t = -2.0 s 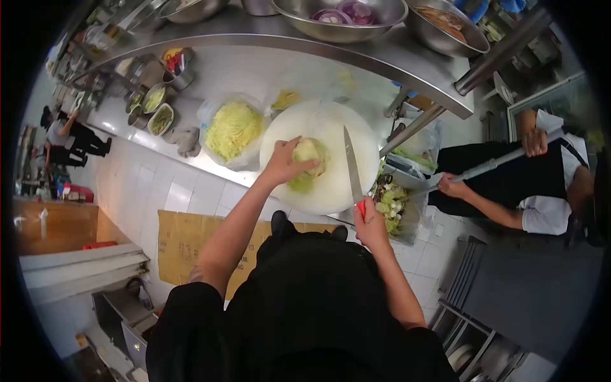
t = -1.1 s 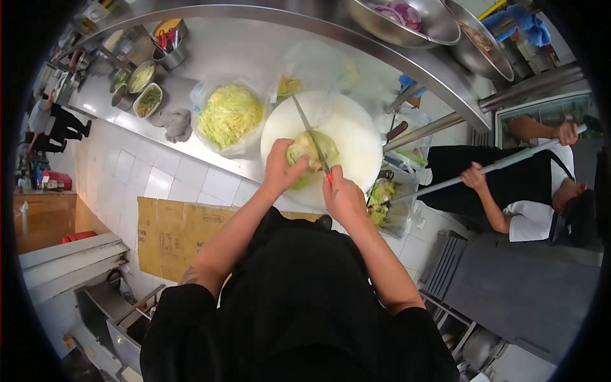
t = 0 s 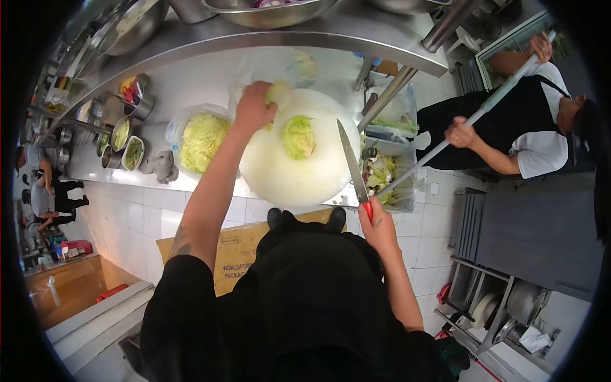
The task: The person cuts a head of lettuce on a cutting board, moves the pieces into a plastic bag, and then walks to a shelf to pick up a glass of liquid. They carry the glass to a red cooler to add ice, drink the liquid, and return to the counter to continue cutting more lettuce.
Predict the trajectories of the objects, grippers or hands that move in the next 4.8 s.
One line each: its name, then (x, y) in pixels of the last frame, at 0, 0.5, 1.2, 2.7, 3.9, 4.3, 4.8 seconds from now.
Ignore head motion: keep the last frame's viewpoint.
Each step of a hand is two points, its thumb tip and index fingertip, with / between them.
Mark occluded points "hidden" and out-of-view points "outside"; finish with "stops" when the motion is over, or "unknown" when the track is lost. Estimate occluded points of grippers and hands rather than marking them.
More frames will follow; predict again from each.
red-handled chef's knife: (357, 176) (350, 175) (308, 151) (349, 181) (289, 204) (371, 189) (354, 184)
head of lettuce: (299, 138) (301, 143) (307, 159) (262, 144) (219, 135) (249, 159) (301, 170)
left hand: (271, 105)/(269, 84) (296, 144)/(311, 127) (307, 166)/(294, 151) (248, 141)/(264, 133) (228, 138)/(213, 125) (253, 163)/(241, 141) (283, 182)/(279, 145)
right hand: (361, 208)/(367, 203) (355, 205)/(361, 202) (328, 184)/(329, 172) (351, 208)/(352, 206) (312, 228)/(315, 220) (363, 219)/(368, 213) (358, 215)/(363, 206)

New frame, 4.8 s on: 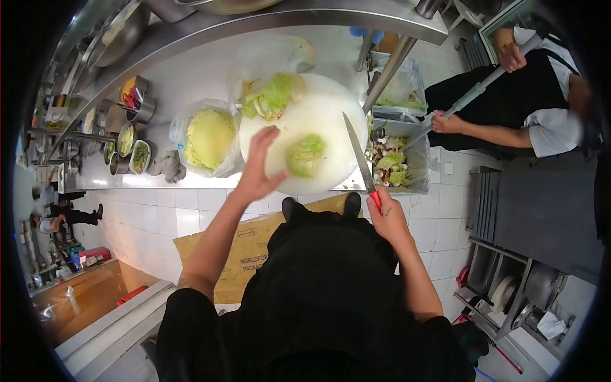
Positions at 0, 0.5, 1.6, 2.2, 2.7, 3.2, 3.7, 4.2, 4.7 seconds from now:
red-handled chef's knife: (364, 167) (365, 161) (347, 155) (333, 156) (332, 155) (326, 151) (325, 155) (322, 155) (318, 154)
left hand: (287, 170)/(279, 132) (343, 157)/(337, 118) (307, 161)/(310, 151) (306, 162)/(313, 155) (306, 161)/(312, 154) (306, 161)/(312, 155) (306, 162)/(308, 156) (306, 162)/(307, 156) (303, 166)/(304, 159)
right hand: (370, 199)/(374, 190) (371, 195)/(371, 189) (362, 181)/(369, 180) (361, 183)/(359, 176) (357, 183)/(357, 176) (348, 177)/(352, 170) (345, 178)/(350, 172) (343, 179)/(349, 174) (337, 176)/(342, 170)

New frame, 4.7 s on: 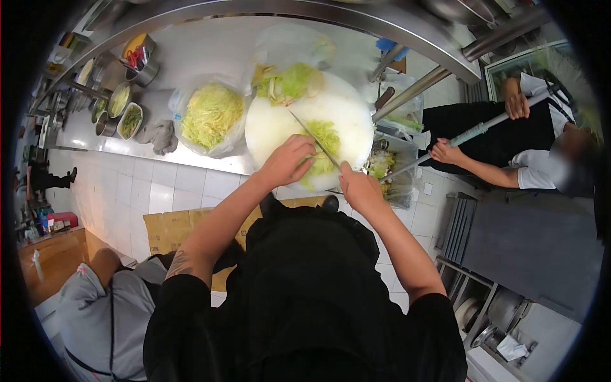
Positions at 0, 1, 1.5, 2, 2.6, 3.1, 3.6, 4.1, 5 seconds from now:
red-handled chef's knife: (327, 153) (325, 152) (332, 163) (319, 152) (317, 155) (324, 163) (314, 156) stops
left hand: (310, 162)/(313, 155) (309, 163)/(312, 156) (311, 168)/(310, 156) (307, 167)/(309, 156) (306, 166)/(306, 157) (302, 165)/(304, 157) (299, 164)/(300, 159) (300, 164)/(301, 161) (296, 161)/(298, 158)
right hand: (341, 178)/(346, 173) (340, 179)/(346, 173) (350, 189)/(356, 184) (337, 176)/(342, 169) (335, 180)/(340, 174) (341, 187)/(347, 181) (333, 182)/(338, 175) stops

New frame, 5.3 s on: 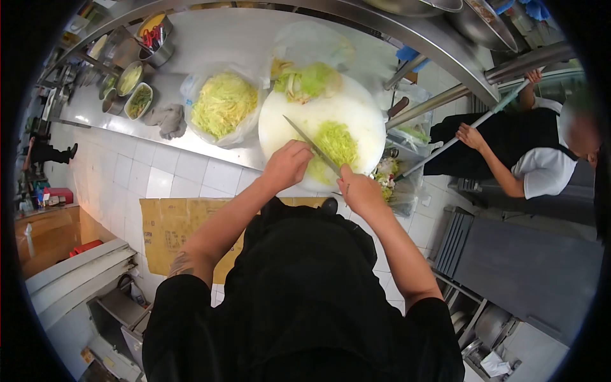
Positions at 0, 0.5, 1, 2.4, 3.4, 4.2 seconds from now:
red-handled chef's knife: (324, 157) (338, 156) (340, 158) (334, 171) (328, 166) (323, 167)
right hand: (339, 183)/(347, 178) (350, 183)/(359, 180) (348, 185)/(356, 184) (348, 199)/(354, 195) (343, 194)/(349, 190) (335, 194)/(343, 190)

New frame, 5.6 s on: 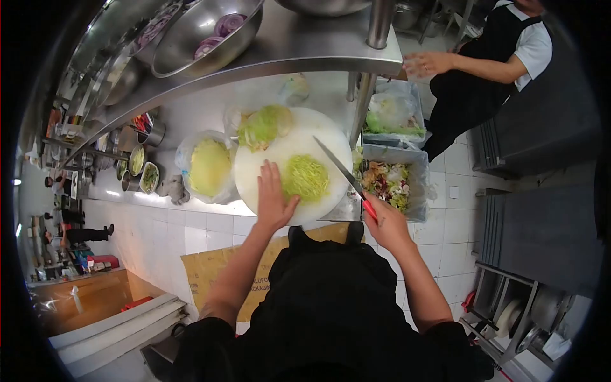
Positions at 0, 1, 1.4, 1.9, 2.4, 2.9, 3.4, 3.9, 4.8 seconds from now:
red-handled chef's knife: (347, 175) (259, 207) (166, 195) (244, 197) (240, 195) (186, 253) hidden hidden hidden
head of lettuce: (305, 179) (312, 183) (214, 159) (211, 166) (211, 166) (211, 166) hidden hidden hidden
left hand: (296, 194)/(272, 164) (306, 187)/(303, 175) (195, 156)/(190, 148) (199, 152)/(184, 140) (237, 297)/(230, 292) (246, 320)/(239, 322) (218, 326)/(214, 326) (182, 297)/(187, 300) (87, 276)/(89, 274)
right hand: (366, 214)/(365, 194) (279, 229)/(282, 227) (207, 214)/(210, 212) (298, 222)/(294, 200) (296, 193)/(291, 183) (160, 273)/(158, 271) (87, 239)/(83, 236) (63, 149)/(65, 126) (62, 205)/(57, 196)

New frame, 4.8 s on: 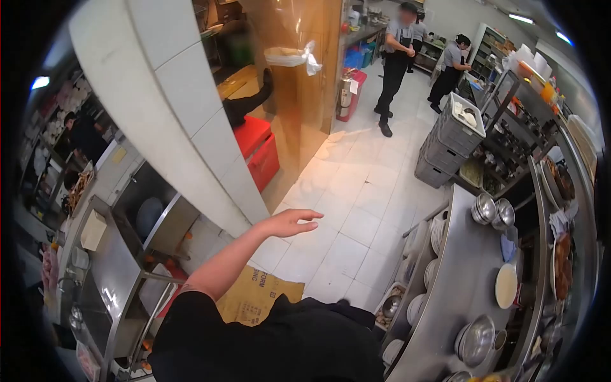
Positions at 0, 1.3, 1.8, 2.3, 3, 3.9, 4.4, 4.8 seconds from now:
clear drinking glass of yellow liquid: hidden (276, 105) (244, 90) (228, 88) (256, 102) (241, 93) (269, 72) (267, 80)
tied clear plastic strip curtain: (296, 62) (296, 62) (294, 37) (328, 14) hidden (279, 63) stops
red cooler lid: (250, 136) (250, 136) (250, 136) (250, 136) (250, 136) (250, 136) (236, 116) (228, 124)
left hand: (315, 227)/(319, 218) (291, 108)/(270, 105) (257, 93)/(239, 92) (239, 88)/(223, 90) (265, 97)/(253, 104) (244, 91)/(235, 94) (270, 73)/(261, 77) (267, 80)/(260, 84)
right hand: outside/(506, 379) (288, 100)/(275, 90) (290, 33)/(284, 40) outside/(310, 1) (288, 51)/(286, 52) (255, 89)/(257, 93) (240, 99)/(243, 103) (236, 103)/(239, 106)

